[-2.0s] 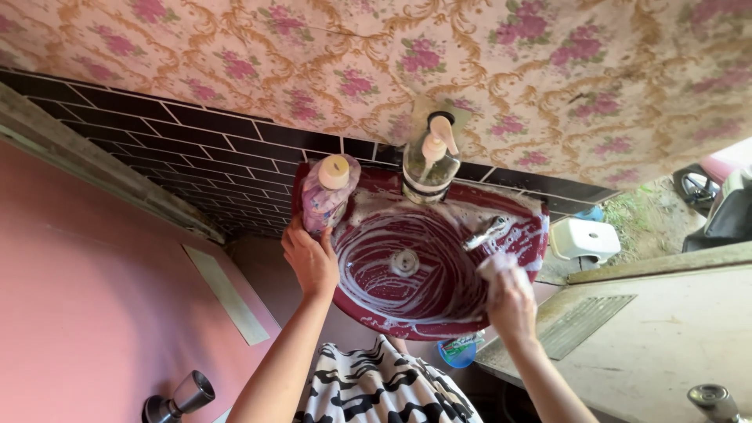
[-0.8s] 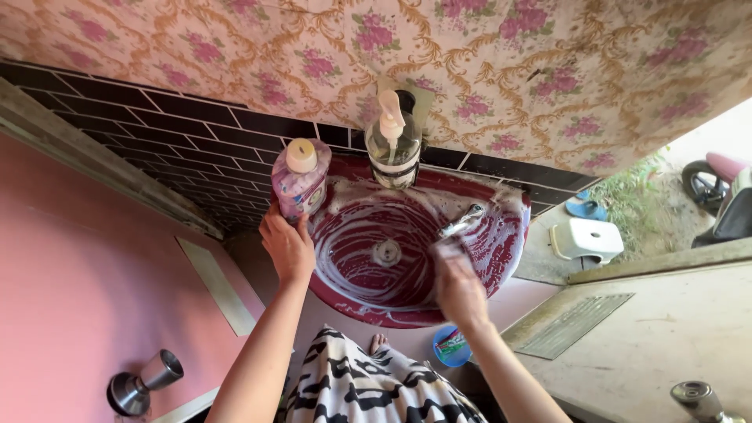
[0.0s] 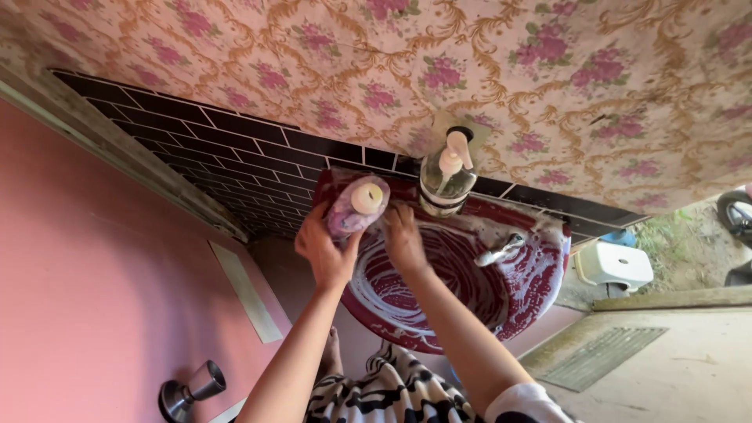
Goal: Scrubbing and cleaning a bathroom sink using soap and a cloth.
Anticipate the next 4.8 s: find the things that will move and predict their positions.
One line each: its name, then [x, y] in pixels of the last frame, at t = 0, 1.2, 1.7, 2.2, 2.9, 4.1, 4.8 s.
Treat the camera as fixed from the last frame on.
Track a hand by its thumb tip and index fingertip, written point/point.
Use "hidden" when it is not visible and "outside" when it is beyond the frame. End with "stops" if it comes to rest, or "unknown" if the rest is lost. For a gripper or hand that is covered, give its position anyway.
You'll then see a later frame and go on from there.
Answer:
purple soap bottle with cream cap: [356, 208] [275, 195] [310, 198] [330, 194] [341, 203] stops
small soapy cloth: [394, 210] [328, 230] [384, 314] [359, 295] [420, 244] [403, 218] [384, 208]
left hand: [363, 228]/[326, 205] [296, 201]/[266, 184] [327, 206]/[304, 188] [347, 219]/[321, 206] [352, 230]/[315, 216] stops
right hand: [387, 224]/[384, 210] [312, 247]/[304, 227] [386, 331]/[370, 307] [355, 313]/[360, 301] [433, 264]/[413, 243] [406, 227]/[394, 216] [383, 225]/[374, 207]

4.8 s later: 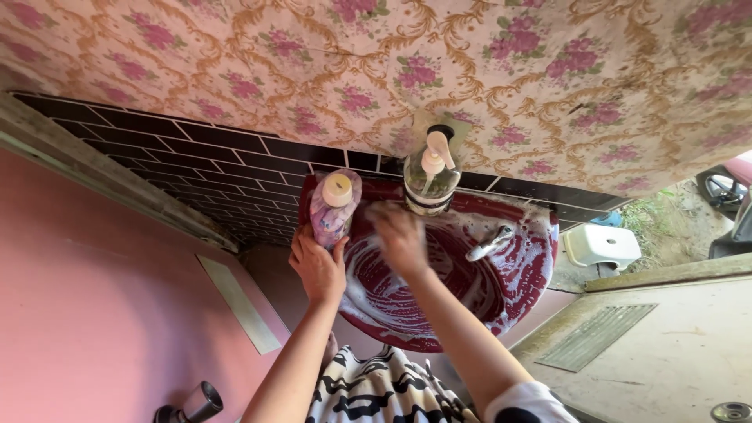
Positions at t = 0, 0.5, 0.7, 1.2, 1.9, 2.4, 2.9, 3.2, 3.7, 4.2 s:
small soapy cloth: [378, 213] [433, 223] [369, 217] [539, 217] [500, 207] [454, 226] [374, 219] [495, 215] [516, 208] [479, 227]
right hand: [378, 230]/[368, 213] [421, 227]/[415, 221] [379, 240]/[365, 219] [523, 199]/[554, 207] [474, 213]/[504, 208] [430, 258]/[445, 213] [385, 253]/[374, 216] [455, 236]/[482, 206] [478, 222]/[521, 195] [436, 238]/[483, 213]

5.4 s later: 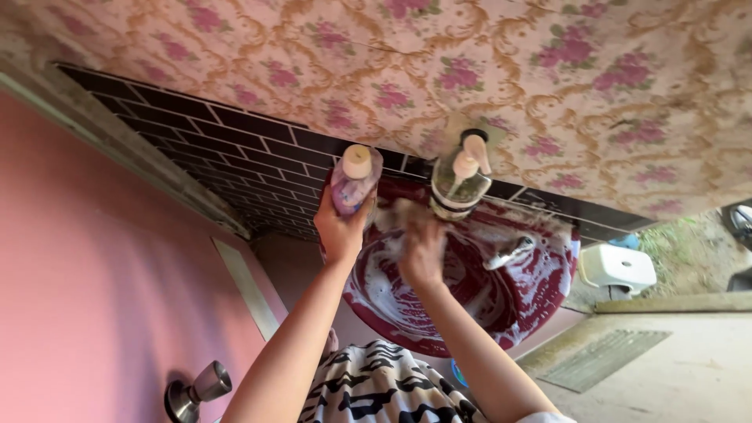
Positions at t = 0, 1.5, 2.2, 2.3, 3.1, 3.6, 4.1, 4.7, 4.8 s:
purple soap bottle with cream cap: [355, 181] [316, 194] [342, 186] [347, 189] [352, 195] [353, 198] stops
small soapy cloth: [408, 213] [399, 203] [455, 273] [458, 256] [460, 311] [406, 318] [397, 246] [443, 232] [452, 235]
left hand: [372, 191]/[340, 172] [336, 202]/[310, 191] [360, 201]/[336, 190] [363, 202]/[337, 190] [367, 227]/[332, 218] stops
right hand: [411, 242]/[404, 221] [397, 215]/[390, 204] [430, 308]/[436, 292] [448, 280]/[443, 255] [473, 354]/[477, 339] [401, 337]/[399, 310] [424, 270]/[401, 244] [461, 266]/[441, 238] [470, 279]/[454, 250]

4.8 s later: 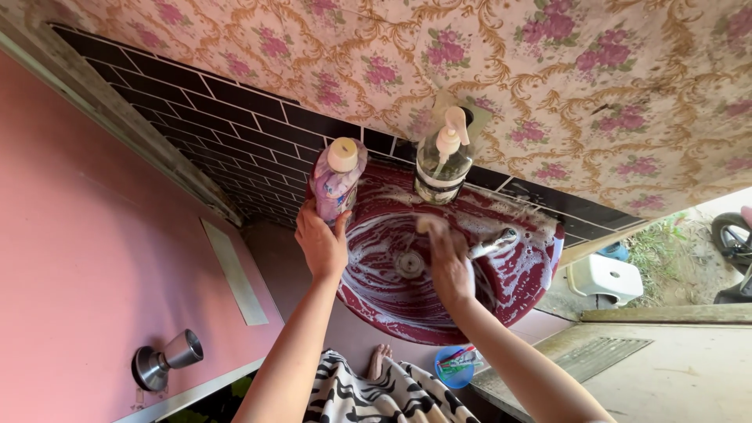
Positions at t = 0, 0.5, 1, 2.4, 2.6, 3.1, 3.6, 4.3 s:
small soapy cloth: [431, 224] [371, 281] [436, 318] [442, 216] [469, 226] [475, 236] [549, 226] [520, 250]
right hand: [447, 268]/[433, 239] [358, 304]/[365, 286] [427, 322]/[424, 320] [433, 221]/[444, 207] [466, 266]/[468, 231] [472, 283]/[475, 250] [517, 241]/[544, 216] [503, 263]/[522, 239]

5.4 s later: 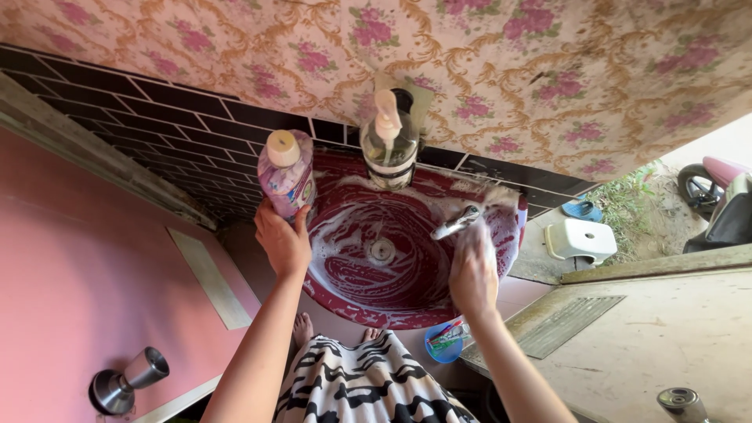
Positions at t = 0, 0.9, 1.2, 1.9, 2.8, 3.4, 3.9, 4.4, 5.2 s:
small soapy cloth: [477, 230] [366, 193] [390, 203] [377, 290] [390, 298] [381, 309] [345, 295] [422, 232] [450, 239]
right hand: [464, 246]/[471, 224] [359, 217]/[363, 188] [409, 221]/[386, 198] [382, 300]/[369, 277] [401, 323]/[378, 301] [384, 335]/[366, 307] [332, 317]/[340, 286] [431, 258]/[417, 237] [436, 268]/[437, 231]

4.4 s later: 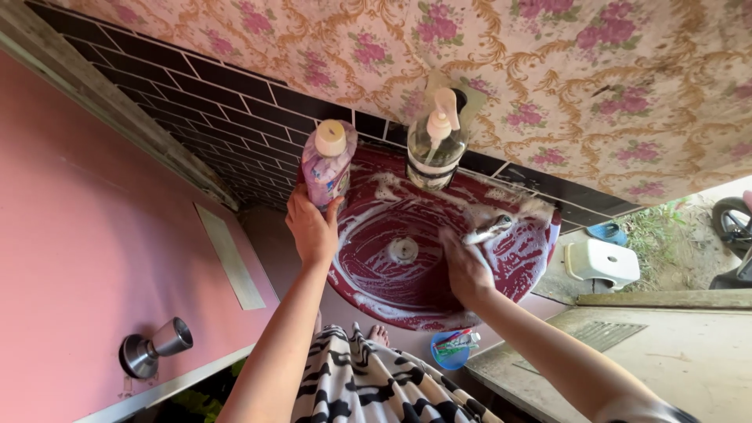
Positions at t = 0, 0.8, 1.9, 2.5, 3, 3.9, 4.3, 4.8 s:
purple soap bottle with cream cap: [327, 163] [326, 169] [317, 167] [321, 167] [325, 168] [318, 170] [305, 153] [248, 154]
small soapy cloth: [450, 239] [481, 249] [516, 205] [431, 242] [470, 210] [361, 182] [388, 187] [299, 207]
left hand: [342, 198]/[305, 186] [342, 200]/[306, 188] [339, 201]/[302, 189] [339, 200]/[303, 188] [340, 202]/[304, 189] [333, 200]/[297, 185] [323, 161]/[298, 150] [269, 158]/[237, 141]
right hand: [457, 266]/[444, 243] [463, 277]/[467, 240] [514, 232]/[520, 214] [436, 261]/[425, 245] [459, 227]/[467, 220] [372, 198]/[368, 180] [394, 201]/[398, 184] [289, 237]/[296, 206]

